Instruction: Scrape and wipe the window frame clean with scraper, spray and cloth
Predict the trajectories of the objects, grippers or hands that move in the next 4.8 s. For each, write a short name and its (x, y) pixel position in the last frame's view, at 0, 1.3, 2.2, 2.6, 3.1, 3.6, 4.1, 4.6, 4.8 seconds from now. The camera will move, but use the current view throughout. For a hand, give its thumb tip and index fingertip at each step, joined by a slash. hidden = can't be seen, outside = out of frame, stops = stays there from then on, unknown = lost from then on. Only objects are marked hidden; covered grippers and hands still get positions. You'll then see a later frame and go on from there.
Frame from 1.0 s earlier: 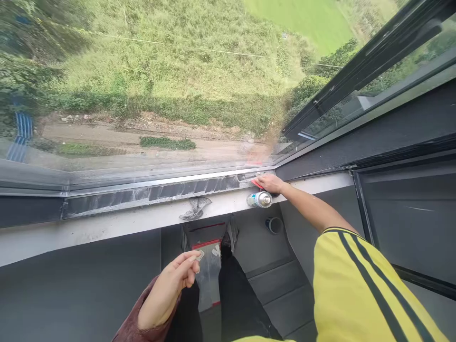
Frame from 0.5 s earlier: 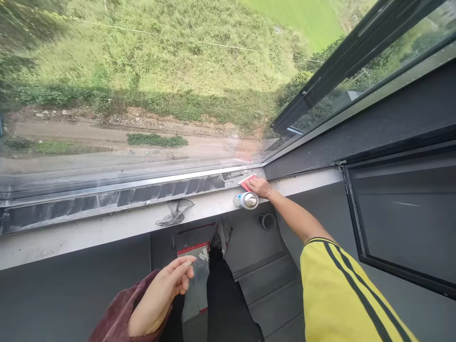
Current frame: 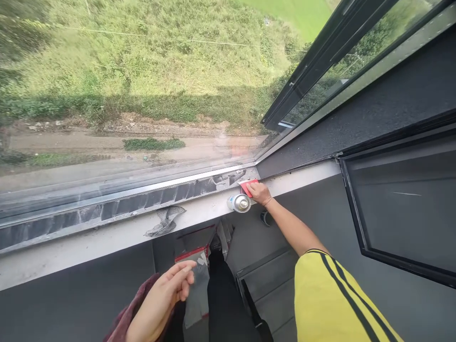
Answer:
red plastic scraper: (249, 187) (257, 177) (258, 173) (250, 177) (247, 186) (249, 187) (242, 174) (239, 179) (240, 187)
left hand: (191, 263)/(196, 265) (184, 270)/(191, 267) (179, 272)/(187, 270) (183, 271)/(188, 269) (187, 266)/(194, 265) (189, 264)/(197, 263) (188, 265)/(196, 263) (179, 269)/(189, 267) (177, 270)/(187, 267)
right hand: (250, 189)/(247, 186) (259, 178)/(258, 179) (254, 174)/(255, 178) (252, 179)/(250, 180) (250, 185)/(247, 184) (253, 186)/(249, 185) (246, 178)/(242, 178) (242, 183)/(242, 183) (242, 187)/(242, 186)

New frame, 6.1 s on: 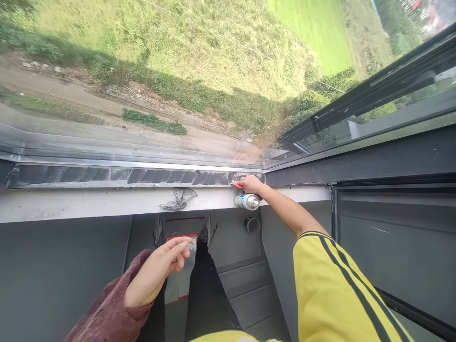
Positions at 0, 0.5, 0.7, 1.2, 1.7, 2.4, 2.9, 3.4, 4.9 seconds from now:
red plastic scraper: (239, 184) (240, 184) (241, 184) (242, 182) (245, 178) (245, 177) (247, 180) (215, 189) (219, 179)
left hand: (189, 241)/(192, 243) (191, 242)/(195, 244) (192, 242)/(196, 244) (195, 241)/(197, 242) (194, 241)/(196, 243) (194, 239)/(197, 241) (195, 239)/(198, 241) (183, 242)/(188, 240) (107, 260)/(107, 262)
right hand: (244, 187)/(242, 187) (246, 187)/(244, 186) (246, 186)/(244, 186) (247, 185)/(246, 185) (249, 180)/(247, 180) (250, 180)/(248, 181) (251, 181)/(248, 181) (215, 191)/(214, 189) (223, 180)/(219, 177)

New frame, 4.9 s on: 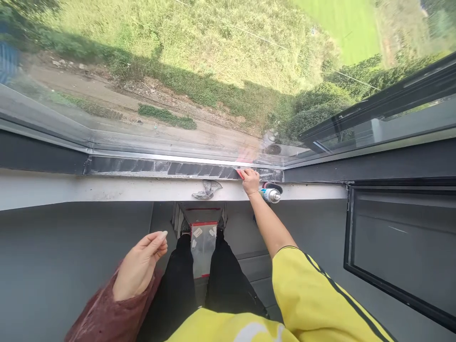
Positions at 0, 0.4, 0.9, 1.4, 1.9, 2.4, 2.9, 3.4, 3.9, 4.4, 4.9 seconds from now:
red plastic scraper: (240, 173) (239, 178) (239, 189) (240, 182) (240, 181) (244, 178) (229, 181) (221, 180) (211, 175) (206, 179) (195, 174)
left hand: (168, 232)/(165, 235) (173, 234)/(172, 233) (173, 237)/(173, 236) (174, 238)/(174, 237) (167, 240)/(168, 237) (169, 241)/(169, 240) (169, 240)/(170, 239) (158, 239)/(163, 238) (142, 243)/(149, 241) (121, 250)/(133, 246) (108, 255)/(124, 250)
right hand: (245, 175)/(240, 172) (242, 178)/(240, 177) (239, 185)/(238, 186) (244, 183)/(241, 184) (246, 183)/(243, 184) (247, 182)/(244, 182) (229, 180)/(230, 182) (221, 178)/(225, 181) (210, 177)/(215, 179) (206, 179)/(211, 182) (195, 175)/(201, 177)

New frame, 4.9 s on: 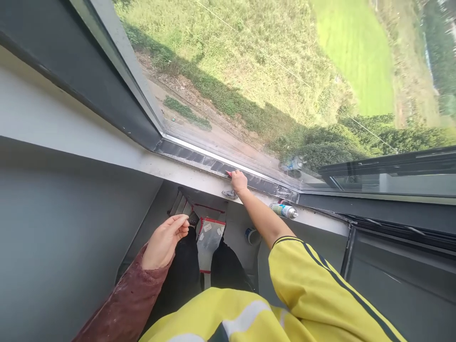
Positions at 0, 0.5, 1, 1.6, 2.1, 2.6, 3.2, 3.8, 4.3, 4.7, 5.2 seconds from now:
red plastic scraper: (229, 174) (220, 173) (214, 174) (201, 168) (193, 164) (192, 158) hidden hidden (167, 162) (170, 154) (178, 165)
left hand: (188, 216)/(188, 217) (176, 217)/(178, 218) (166, 219)/(168, 219) (148, 223)/(152, 224) (131, 230)/(138, 230) (115, 236)/(125, 236) (101, 242)/(115, 240) (92, 246)/(108, 244) (94, 243)/(110, 241) (102, 241)/(115, 240) (116, 236)/(126, 235)
right hand: (230, 175)/(232, 178) (220, 172)/(223, 176) (213, 172)/(217, 175) (202, 168)/(206, 170) (191, 163)/(196, 165) (186, 158)/(192, 161) (170, 163)/(176, 165) (158, 161)/(163, 162) (166, 163)/(169, 164) (169, 159)/(172, 159) (181, 168)/(181, 167)

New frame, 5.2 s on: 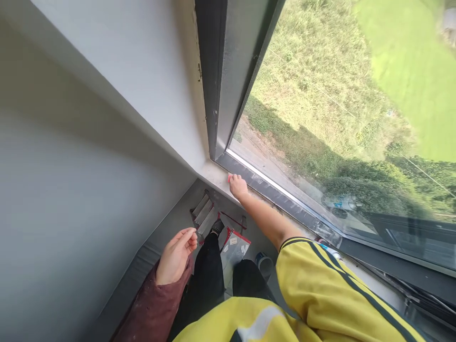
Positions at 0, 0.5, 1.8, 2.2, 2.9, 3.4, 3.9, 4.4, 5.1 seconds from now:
red plastic scraper: (230, 177) (239, 181) (258, 181) (253, 178) (244, 181) (242, 180) (241, 180) (239, 177) (234, 178)
left hand: (195, 231)/(195, 231) (206, 227)/(204, 227) (214, 228)/(211, 228) (207, 229)/(207, 230) (207, 228)/(208, 229) (205, 229)/(206, 230) (204, 230)/(205, 232) (205, 230)/(206, 232) (214, 234)/(215, 236)
right hand: (233, 180)/(232, 179) (244, 186)/(242, 185) (257, 188)/(255, 186) (253, 185)/(252, 181) (243, 182)/(242, 182) (242, 181)/(243, 183) (241, 181)/(242, 182) (238, 178)/(239, 179) (236, 179)/(235, 180)

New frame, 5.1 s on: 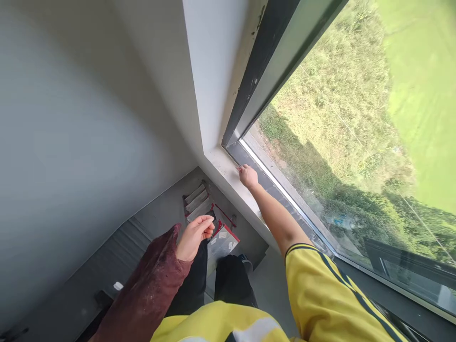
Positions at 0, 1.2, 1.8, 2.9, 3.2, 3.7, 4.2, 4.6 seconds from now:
red plastic scraper: (239, 168) (235, 191) (237, 213) (284, 223) (291, 216) (289, 243) (289, 235) (290, 234)
left hand: (212, 217)/(212, 219) (208, 209)/(205, 206) (221, 203)/(219, 205) (234, 212)/(228, 207) (250, 230)/(243, 219) (256, 232)/(251, 225) (263, 236)/(260, 230) (267, 238)/(264, 233)
right hand: (241, 170)/(239, 171) (234, 185)/(233, 186) (238, 205)/(235, 205) (284, 226)/(281, 221) (291, 220)/(289, 213) (296, 244)/(293, 239) (293, 239)/(293, 238) (292, 238)/(293, 238)

